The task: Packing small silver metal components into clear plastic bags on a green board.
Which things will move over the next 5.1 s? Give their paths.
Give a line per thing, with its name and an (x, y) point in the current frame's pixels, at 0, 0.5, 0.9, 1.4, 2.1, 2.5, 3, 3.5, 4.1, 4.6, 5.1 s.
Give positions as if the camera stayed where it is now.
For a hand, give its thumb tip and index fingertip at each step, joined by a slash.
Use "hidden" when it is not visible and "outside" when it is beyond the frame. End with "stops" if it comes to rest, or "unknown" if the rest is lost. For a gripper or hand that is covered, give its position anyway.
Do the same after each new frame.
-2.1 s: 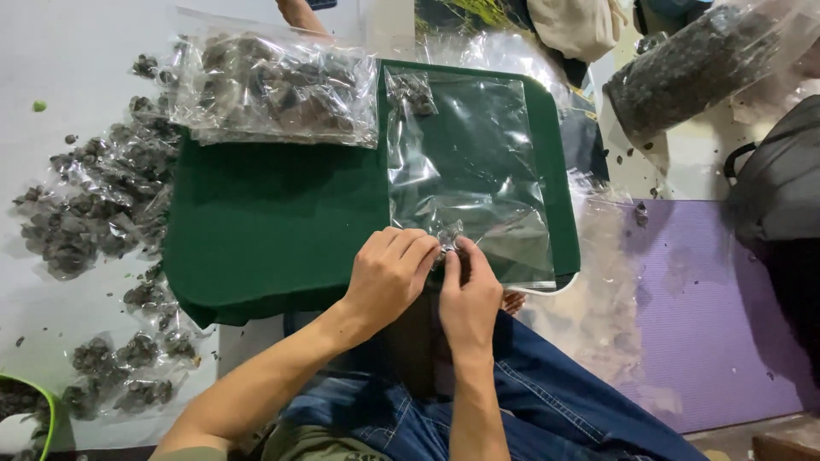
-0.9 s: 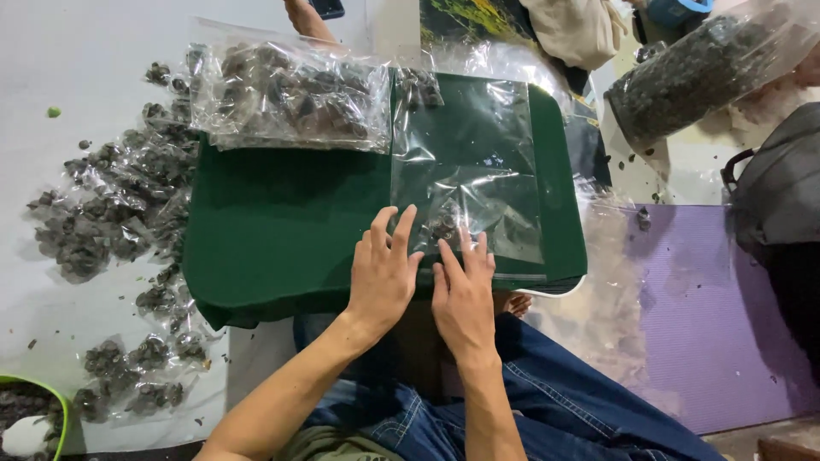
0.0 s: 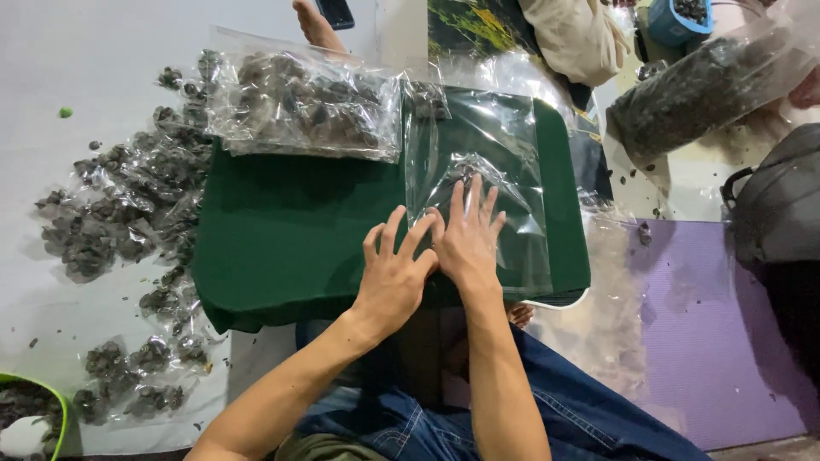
small packet of metal parts: (464, 174) (465, 156) (461, 144) (456, 126) (458, 109) (453, 110) (459, 109) stops
small packet of metal parts: hidden hidden hidden hidden hidden hidden hidden hidden hidden (108, 266) (86, 274)
left hand: (434, 253)/(428, 260) (431, 255)/(448, 231) (439, 260)/(460, 237) (443, 261)/(468, 230) (469, 275)/(495, 259) (451, 278)/(497, 250) (426, 269)/(474, 227) (361, 319)/(378, 298) (145, 261)/(152, 234) (87, 271)/(89, 260) (44, 278)/(39, 261)
right hand: (431, 214)/(460, 186) (423, 197)/(466, 165) (429, 184)/(464, 160) (428, 159)/(463, 140) (437, 140)/(459, 123) (439, 151)/(457, 131) (448, 203)/(468, 169) (432, 361)/(407, 351) (422, 349)/(393, 317) (422, 352)/(395, 316) (390, 368)/(363, 338)

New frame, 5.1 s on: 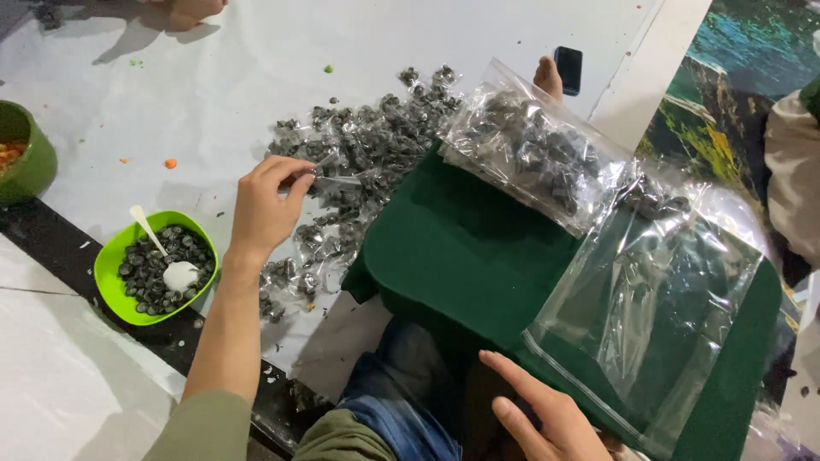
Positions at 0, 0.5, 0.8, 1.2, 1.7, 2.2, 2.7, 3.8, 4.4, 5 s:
large clear plastic bag: (650, 307) (650, 307) (650, 307) (650, 307) (650, 307) (650, 307) (661, 304) (661, 304) (662, 304) (667, 311)
small packet of metal parts: (331, 190) (481, 315) (573, 348) (709, 434) outside outside outside (715, 285) (707, 250) (738, 249)
small packet of metal parts: (343, 187) (456, 278) (451, 265) (452, 252) stops
left hand: (309, 179)/(314, 167) (439, 285)/(449, 274) (454, 263)/(460, 240) (542, 360)/(559, 348) (578, 376)/(605, 370) (569, 371)/(595, 373) (578, 360)/(605, 357) (638, 377)/(700, 397) (628, 381)/(694, 403) (622, 382)/(692, 406)
right hand: (502, 404)/(486, 361) (445, 333)/(466, 295) (505, 343)/(510, 325) (557, 389)/(568, 365) (587, 416)/(614, 364) (603, 406)/(613, 395) (623, 427)/(618, 416) (643, 288)/(687, 280) (685, 276)/(710, 250) (674, 269)/(701, 255)

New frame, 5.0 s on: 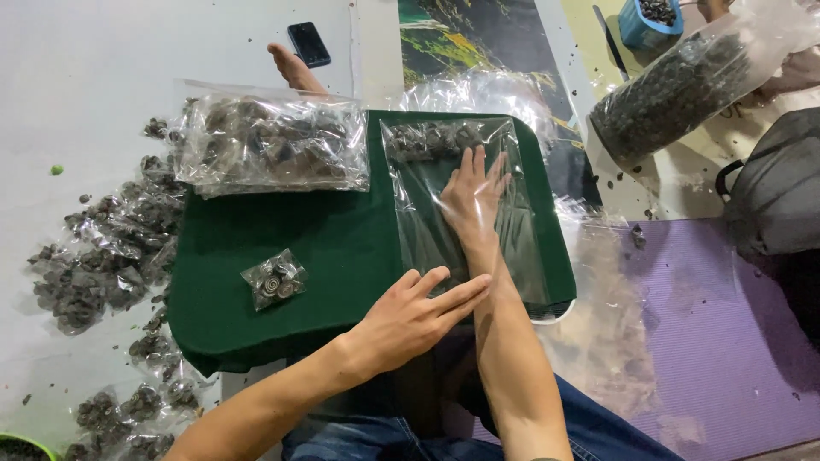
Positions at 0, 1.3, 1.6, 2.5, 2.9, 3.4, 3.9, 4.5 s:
large clear plastic bag: (461, 214) (445, 223) (445, 223) (445, 223) (445, 223) (458, 216) (459, 213) (463, 219)
small packet of metal parts: (466, 138) (481, 154) stops
small packet of metal parts: (273, 278) (256, 290) (312, 308) (453, 365) (460, 376) (441, 339) (466, 226) (491, 160)
left hand: (444, 300)/(490, 284) (256, 297)/(245, 266) (314, 328)/(313, 295) (457, 380)/(449, 359) (418, 329)/(412, 320) (432, 300)/(464, 269) (443, 291)/(476, 270) (453, 297)/(495, 272)
right hand: (457, 174)/(468, 150) (517, 398)/(497, 380) (509, 404)/(496, 396) (467, 383)/(457, 358) (485, 376)/(482, 378) (455, 344)/(438, 337) (451, 244)/(473, 206) (476, 169)/(495, 153)

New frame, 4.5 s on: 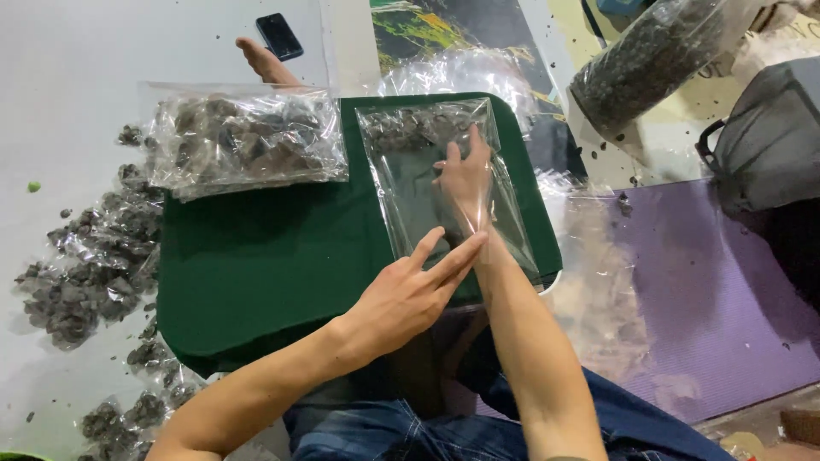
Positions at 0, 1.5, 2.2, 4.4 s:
large clear plastic bag: (445, 199) (442, 201) (448, 216) (431, 218)
left hand: (433, 274)/(472, 245) (443, 291)/(476, 260) (438, 284)/(472, 255) (44, 293)/(41, 284)
right hand: (454, 146)/(472, 129) (438, 157)/(464, 134) (420, 208)/(449, 178) unknown

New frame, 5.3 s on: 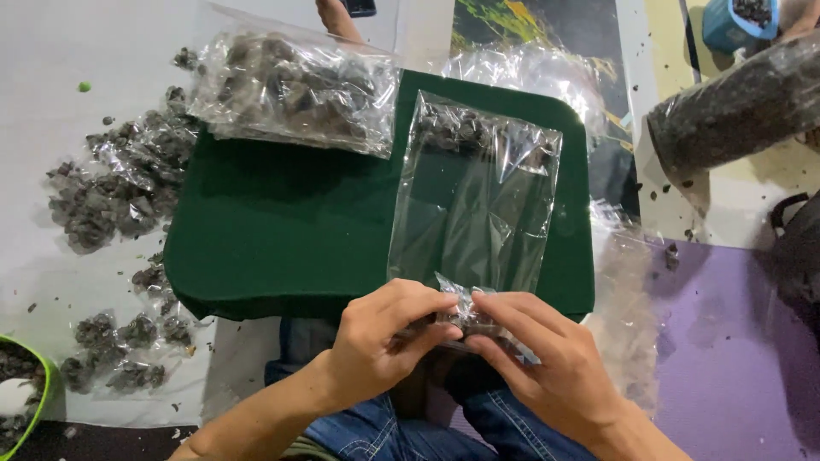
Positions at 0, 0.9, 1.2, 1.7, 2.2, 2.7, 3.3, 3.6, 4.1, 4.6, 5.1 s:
small packet of metal parts: (461, 311) (471, 331) (467, 358) (496, 444) (438, 311) (436, 278) (454, 198) (446, 176) (442, 168) (436, 163) (430, 163)
left hand: (454, 333)/(451, 302) (460, 333)/(444, 318) (449, 339)/(439, 315) (396, 299)/(414, 286) (407, 291)/(434, 275) (404, 289)/(447, 276) (401, 289)/(447, 263) (402, 297)/(449, 272) (384, 295)/(433, 268) (381, 293)/(422, 266) (383, 293)/(422, 268)
right hand: (476, 346)/(472, 301) (476, 349)/(470, 323) (489, 354)/(483, 355) (491, 415)/(481, 419) (470, 321)/(450, 309) (445, 280)/(440, 257) (471, 208)/(466, 194) (470, 172)/(463, 164) (422, 175)/(457, 149) (430, 182)/(460, 148) (422, 187)/(450, 161)

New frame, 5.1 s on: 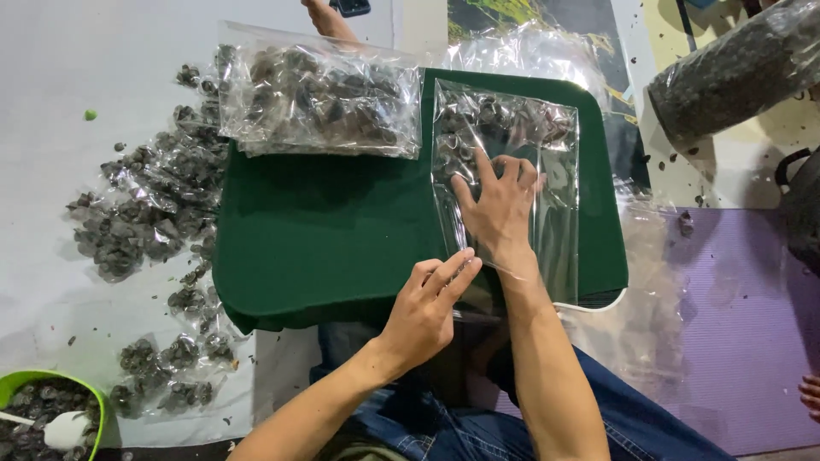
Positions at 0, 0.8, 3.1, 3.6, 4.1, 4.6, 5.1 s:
small packet of metal parts: hidden hidden (210, 269) (191, 269) (190, 295) (475, 391) (473, 324)
left hand: (439, 288)/(482, 259) (437, 289)/(474, 256) (224, 259)/(213, 253) (162, 260)/(164, 259) (159, 263)/(175, 250) (475, 347)/(485, 343) (445, 290)/(470, 256)
right hand: (454, 179)/(480, 150) (463, 213)/(490, 167) unknown

